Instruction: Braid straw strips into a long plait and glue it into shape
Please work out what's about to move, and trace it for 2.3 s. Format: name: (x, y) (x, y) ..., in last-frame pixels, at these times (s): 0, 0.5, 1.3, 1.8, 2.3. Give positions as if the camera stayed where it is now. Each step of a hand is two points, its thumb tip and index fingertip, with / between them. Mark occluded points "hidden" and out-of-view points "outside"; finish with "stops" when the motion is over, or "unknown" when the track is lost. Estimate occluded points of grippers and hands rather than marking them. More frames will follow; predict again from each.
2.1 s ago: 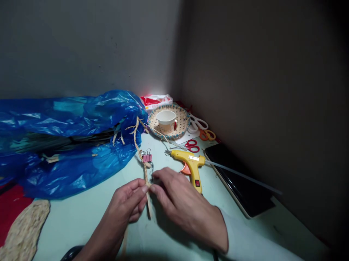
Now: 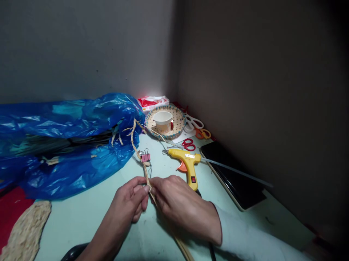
left hand: (154, 184)/(152, 184) (152, 186)/(152, 189) (154, 189)/(145, 193) (142, 199)/(148, 202) (141, 207)/(152, 200)
right hand: (156, 190)/(155, 198) (146, 209)/(141, 202) (151, 187)/(151, 198) (152, 185)/(151, 196) (150, 190)/(149, 201)

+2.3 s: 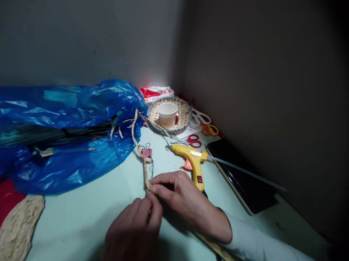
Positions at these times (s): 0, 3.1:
left hand: (142, 207)/(154, 198) (158, 186)/(151, 192)
right hand: (153, 189)/(151, 201) (159, 187)/(158, 193)

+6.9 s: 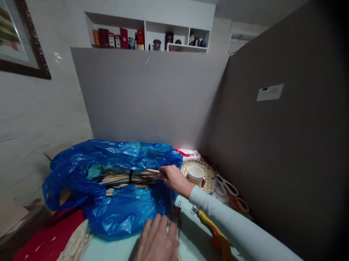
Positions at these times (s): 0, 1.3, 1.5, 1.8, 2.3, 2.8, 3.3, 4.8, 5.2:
wide dried straw husk: (153, 172) (191, 175) (197, 173) (200, 177) (194, 176) (201, 176) (207, 176) (208, 181) (209, 184)
left hand: (167, 232)/(173, 227) (135, 172)/(145, 160) (135, 183)/(144, 171) (173, 187)/(171, 181) (214, 222)/(209, 214) (218, 224)/(208, 207) (217, 226)/(209, 208) (212, 220)/(205, 214) (212, 219)/(208, 211)
right hand: (159, 178)/(160, 172) (215, 205)/(217, 212) (215, 205)/(216, 209) (215, 213)/(216, 216) (212, 221)/(215, 228) (213, 222)/(218, 230) (214, 220)/(218, 230) (211, 221)/(210, 226) (211, 220)/(210, 226)

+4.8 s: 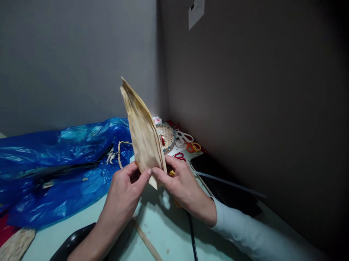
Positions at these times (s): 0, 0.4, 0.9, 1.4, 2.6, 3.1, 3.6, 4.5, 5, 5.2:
braided straw plait: (120, 159) (120, 159) (120, 159) (120, 159) (120, 159) (120, 159) (120, 159) (134, 188) stops
wide dried straw husk: (143, 133) (145, 135) (143, 133) (141, 128) hidden (211, 168) stops
narrow straw strip: hidden hidden hidden hidden (102, 152) (120, 168) (193, 242) (175, 229) (147, 199) (147, 199)
left hand: (154, 168)/(154, 166) (154, 167)/(156, 163) (154, 168)/(156, 166) (155, 168)/(153, 173) (103, 151)/(107, 150) (138, 195)/(139, 212) unknown

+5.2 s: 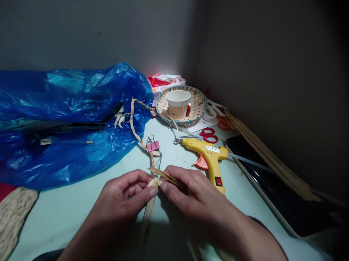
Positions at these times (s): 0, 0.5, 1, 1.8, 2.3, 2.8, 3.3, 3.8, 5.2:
narrow straw strip: (172, 181) (172, 177) (169, 175) hidden hidden hidden (186, 250) (163, 204) outside
left hand: (165, 187)/(157, 187) (156, 182)/(151, 199) (162, 182)/(155, 194) (158, 181)/(158, 198) (162, 180)/(155, 186) (164, 186)/(157, 184) (161, 182)/(155, 182) (156, 177)/(150, 186) (158, 184)/(153, 194)
right hand: (160, 183)/(172, 196) (159, 181)/(164, 194) (160, 181)/(167, 192) (170, 196)/(166, 199) (171, 199)/(165, 196) (170, 204)/(159, 200) (152, 200)/(159, 206) (163, 242)/(160, 254) (162, 189)/(163, 199)

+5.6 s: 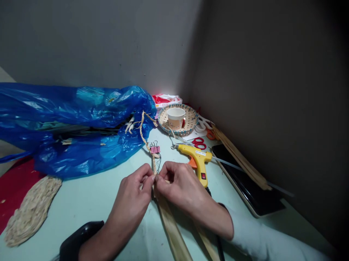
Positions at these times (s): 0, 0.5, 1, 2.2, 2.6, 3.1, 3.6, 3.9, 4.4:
narrow straw strip: (171, 228) (176, 227) (182, 225) (223, 240) (223, 222) (222, 234) (216, 233) (216, 228) (207, 227)
left hand: (157, 175)/(153, 186) (157, 178)/(155, 185) (157, 179)/(154, 175) (160, 178)/(155, 179) (160, 177)/(157, 182) (158, 180)/(158, 186) (157, 184)/(158, 192) (155, 203)/(166, 193) (158, 186)/(161, 181)
right hand: (159, 179)/(161, 186) (160, 195)/(153, 194) (162, 175)/(160, 175) (157, 179)/(162, 184) (156, 182)/(164, 185) (154, 176)/(158, 181) (157, 178)/(160, 182) (158, 180)/(160, 179) (159, 181)/(161, 177)

